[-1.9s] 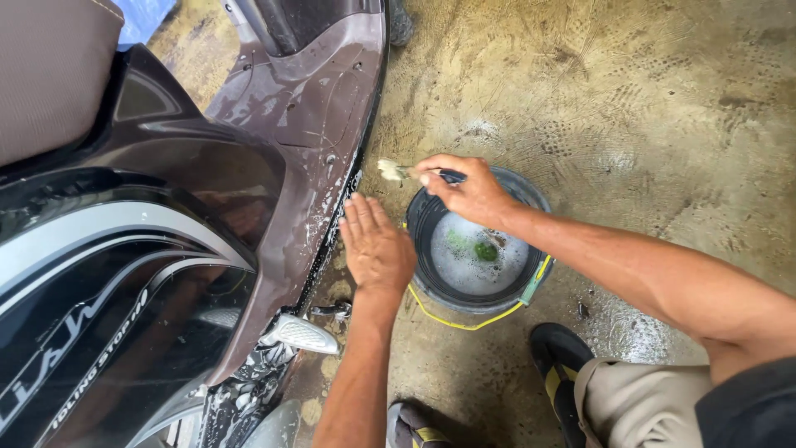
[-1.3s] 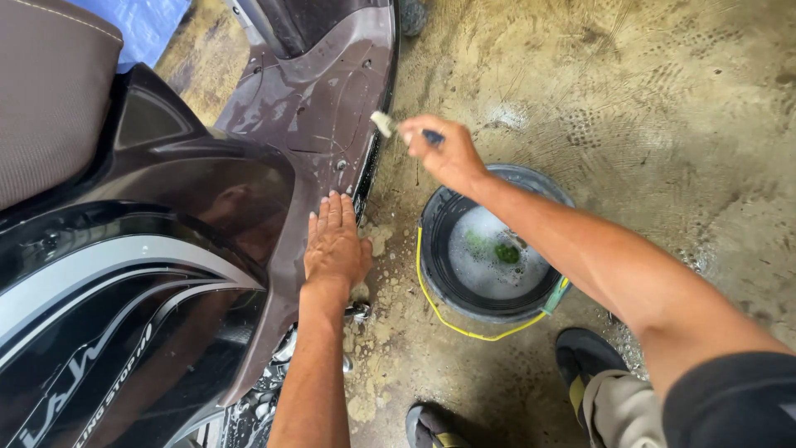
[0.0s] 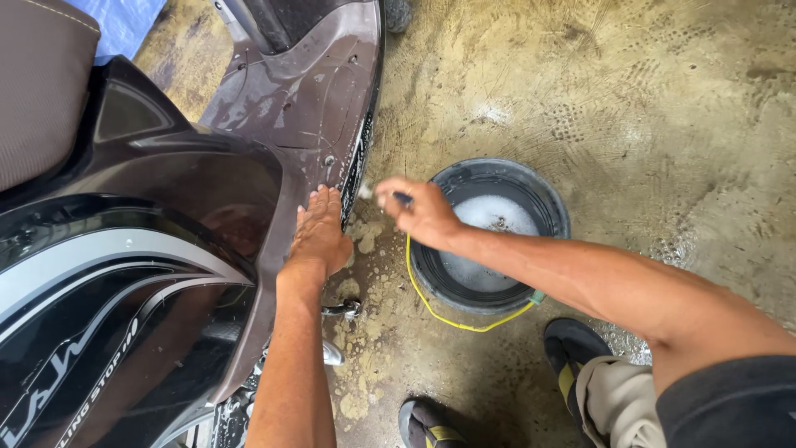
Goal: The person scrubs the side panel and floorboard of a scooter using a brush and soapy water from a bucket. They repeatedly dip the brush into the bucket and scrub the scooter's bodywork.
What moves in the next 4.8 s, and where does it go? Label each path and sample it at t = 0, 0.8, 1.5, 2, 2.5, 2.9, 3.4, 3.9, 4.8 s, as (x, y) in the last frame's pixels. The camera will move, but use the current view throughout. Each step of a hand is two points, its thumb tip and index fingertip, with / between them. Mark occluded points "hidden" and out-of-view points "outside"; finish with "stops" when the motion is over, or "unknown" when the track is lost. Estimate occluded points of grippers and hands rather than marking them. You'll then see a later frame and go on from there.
small paintbrush with dark blue handle: (386, 194) (384, 183) (365, 198) (386, 158) (381, 177) (379, 188) (368, 202) (371, 205) (388, 162)
left hand: (340, 242)/(330, 193) (343, 236)/(332, 189) (351, 242)/(326, 190) (355, 246)/(329, 193) (352, 245)/(329, 193) (351, 248)/(325, 197) (351, 249)/(325, 197) (353, 248)/(326, 196) (349, 217)/(326, 170)
right hand: (382, 203)/(371, 195) (379, 186)/(367, 181) (370, 211)/(355, 204) (389, 168)/(377, 158) (379, 185)/(368, 176) (378, 197)/(372, 186) (367, 215)/(357, 205) (371, 218)/(362, 209) (388, 168)/(376, 162)

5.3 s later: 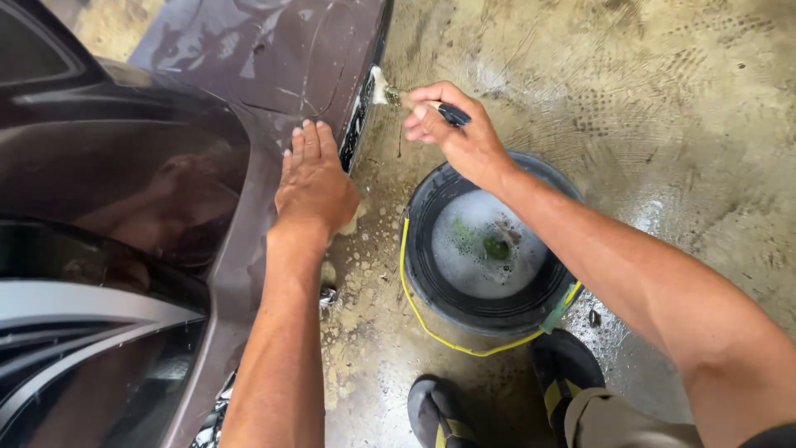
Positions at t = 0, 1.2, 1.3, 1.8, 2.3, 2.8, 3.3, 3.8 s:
small paintbrush with dark blue handle: (420, 103) (427, 131) (434, 140) (410, 163) (418, 194) (423, 213) (423, 197) (408, 158)
left hand: (336, 182)/(317, 126) (339, 159)/(351, 100) (337, 163)/(350, 104) (355, 198)/(363, 137) (380, 223)/(368, 180) (381, 232)/(370, 187) (376, 232)/(363, 187) (370, 253)/(357, 211)
right hand: (416, 106)/(411, 97) (413, 129)/(403, 131) (404, 133)/(398, 135) (398, 175)/(396, 161) (415, 204)/(409, 192) (425, 226)/(419, 214) (427, 211)/(420, 200) (415, 173)/(407, 162)

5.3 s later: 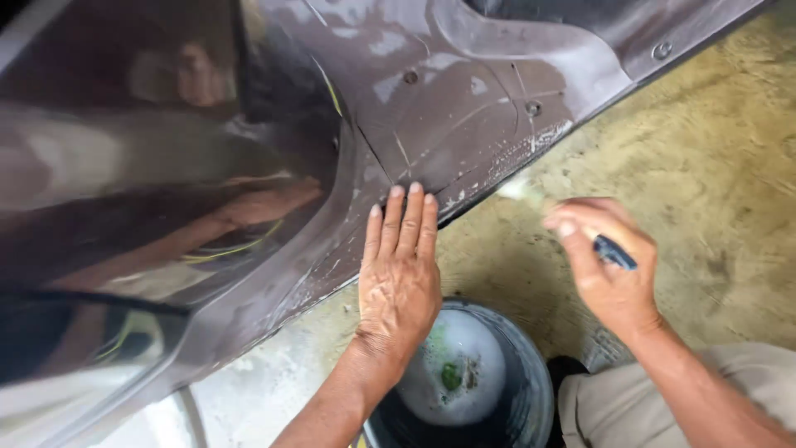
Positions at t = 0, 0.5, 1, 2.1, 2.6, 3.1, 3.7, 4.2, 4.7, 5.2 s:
small paintbrush with dark blue handle: (570, 224) (495, 264) (586, 238) (603, 213) (618, 212) (521, 301) (406, 376) (377, 406) outside (353, 373)
left hand: (428, 262)/(428, 196) (383, 266)/(387, 202) (363, 257)/(353, 201) (432, 239)/(416, 179) (430, 245)/(411, 186) (435, 280)/(441, 221) (356, 375)/(324, 330) (292, 410)/(225, 407) (233, 396)/(242, 374) (270, 392)/(249, 363)
right hand: (563, 222)/(551, 217) (487, 272)/(479, 273) (569, 243)/(580, 236) (591, 217)/(603, 209) (604, 219)/(616, 209) (509, 310)/(507, 306) (402, 386)/(391, 390) (375, 418)/(363, 422) outside (352, 383)/(341, 387)

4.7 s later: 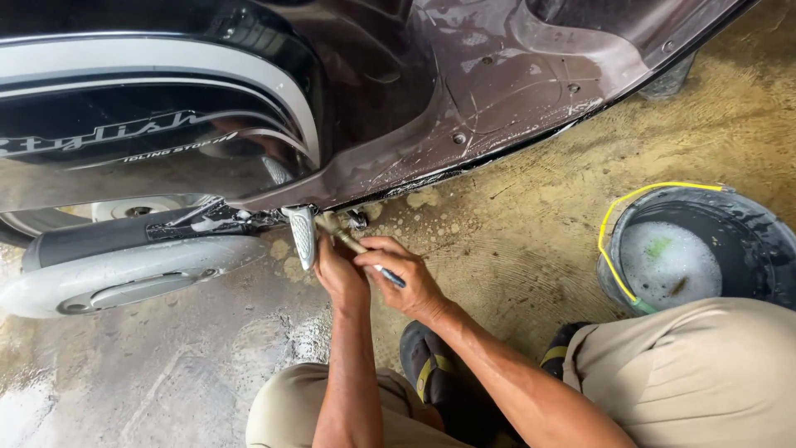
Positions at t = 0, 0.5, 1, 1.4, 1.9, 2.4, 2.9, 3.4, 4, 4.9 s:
small paintbrush with dark blue handle: (362, 251) (417, 231) (402, 232) (419, 236) (444, 229) (453, 236) (495, 228) (567, 203) (549, 194) (616, 174)
left hand: (322, 235)/(330, 229) (355, 226)/(342, 213) (363, 226)/(343, 208) (382, 218)/(359, 205) (401, 224)/(368, 211) (427, 240)/(412, 193) (446, 232)/(436, 180) (477, 212)/(465, 166) (479, 214)/(475, 162) (492, 216)/(494, 164)
right hand: (367, 268)/(354, 263) (413, 241)/(406, 236) (398, 245)/(392, 241) (417, 244)/(410, 239) (441, 240)/(434, 233) (447, 244)/(444, 237) (488, 235)/(485, 226) (553, 207)/(554, 196) (540, 208)/(537, 196) (604, 184)/(607, 172)

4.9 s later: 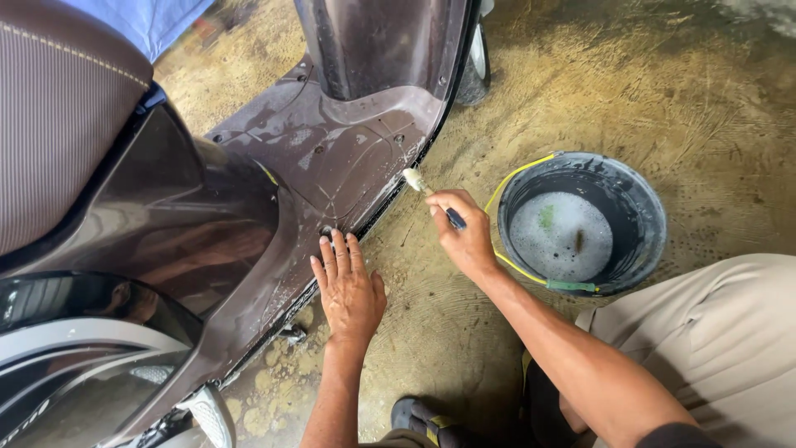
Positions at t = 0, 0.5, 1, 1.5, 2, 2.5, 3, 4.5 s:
small paintbrush with dark blue handle: (434, 199) (409, 234) (399, 241) (484, 201) (583, 210) (576, 212) (573, 218) (571, 221)
left hand: (376, 279)/(349, 238) (378, 277)/(351, 238) (385, 274)/(356, 233) (468, 247)/(447, 201) (545, 243)/(534, 221) (547, 257)/(532, 241) (545, 265)/(528, 247) (544, 262)/(527, 254)
right hand: (433, 210)/(426, 203) (411, 247)/(402, 239) (401, 253)/(392, 247) (484, 213)/(480, 207) (575, 217)/(567, 213) (567, 217)/(560, 213) (565, 221)/(559, 219) (563, 226)/(557, 222)

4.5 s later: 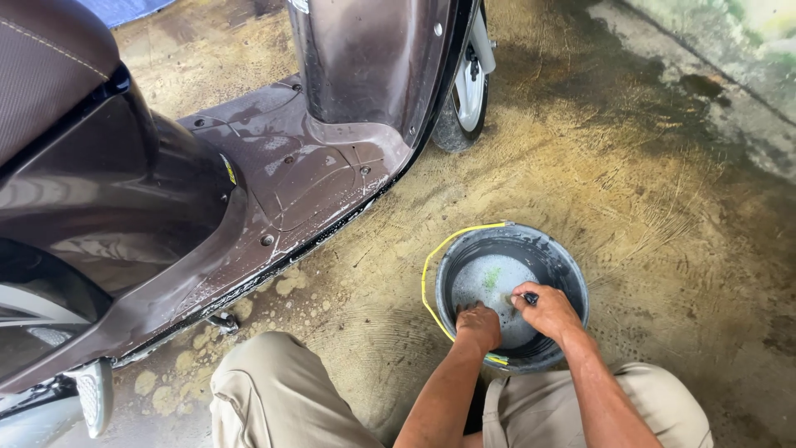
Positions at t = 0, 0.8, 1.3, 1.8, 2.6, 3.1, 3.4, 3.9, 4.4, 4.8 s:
small paintbrush with dark blue handle: (525, 299) (534, 295) (532, 277) (500, 258) (301, 221) (290, 212) (323, 182) (296, 194) (323, 174) (340, 179)
left hand: (492, 330)/(480, 316) (496, 323)/(485, 308) (489, 307)/(483, 274) (452, 293)/(441, 247) (283, 262)/(270, 225) (302, 256)/(288, 226) (302, 254)/(290, 224) (302, 252)/(294, 222) (300, 253)/(294, 219) (305, 252)/(301, 216)
right hand: (516, 301)/(512, 296) (526, 301)/(524, 294) (525, 281)/(524, 272) (493, 264)/(496, 249) (302, 224)/(300, 216) (294, 218)/(287, 213) (325, 188)/(319, 181) (298, 194)/(296, 189) (322, 175)/(322, 172) (337, 180)/(342, 175)

